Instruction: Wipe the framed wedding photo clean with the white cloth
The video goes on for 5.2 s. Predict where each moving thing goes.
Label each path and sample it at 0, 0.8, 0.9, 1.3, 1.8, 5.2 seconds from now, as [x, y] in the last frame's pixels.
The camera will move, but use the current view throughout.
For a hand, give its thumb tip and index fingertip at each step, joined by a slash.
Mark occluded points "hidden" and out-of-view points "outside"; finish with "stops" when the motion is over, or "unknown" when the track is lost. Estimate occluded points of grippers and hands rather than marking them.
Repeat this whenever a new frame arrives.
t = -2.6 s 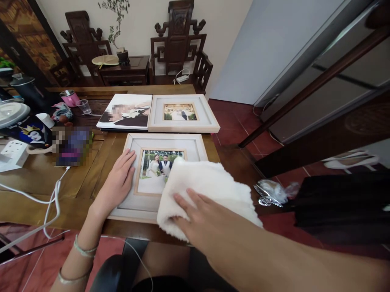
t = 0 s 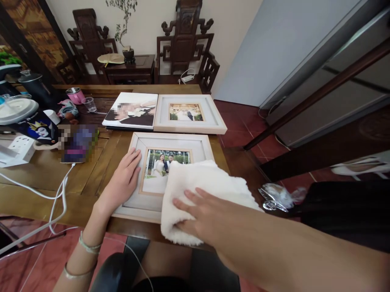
fluffy white cloth: hidden [200, 179] [195, 194] [186, 140] [185, 196] hidden

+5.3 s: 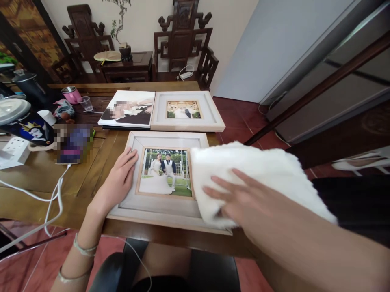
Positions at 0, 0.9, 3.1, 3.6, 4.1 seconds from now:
fluffy white cloth: [253, 182] [226, 148] [221, 152] [196, 145] [159, 126]
left hand: [135, 167]/[143, 156] [136, 166]/[142, 155] [135, 167]/[142, 156] [134, 168]/[141, 156] [130, 166]/[125, 142]
right hand: [229, 212]/[220, 225] [227, 167]/[195, 168] [225, 162]/[195, 165] [194, 163]/[171, 165] [148, 140]/[138, 142]

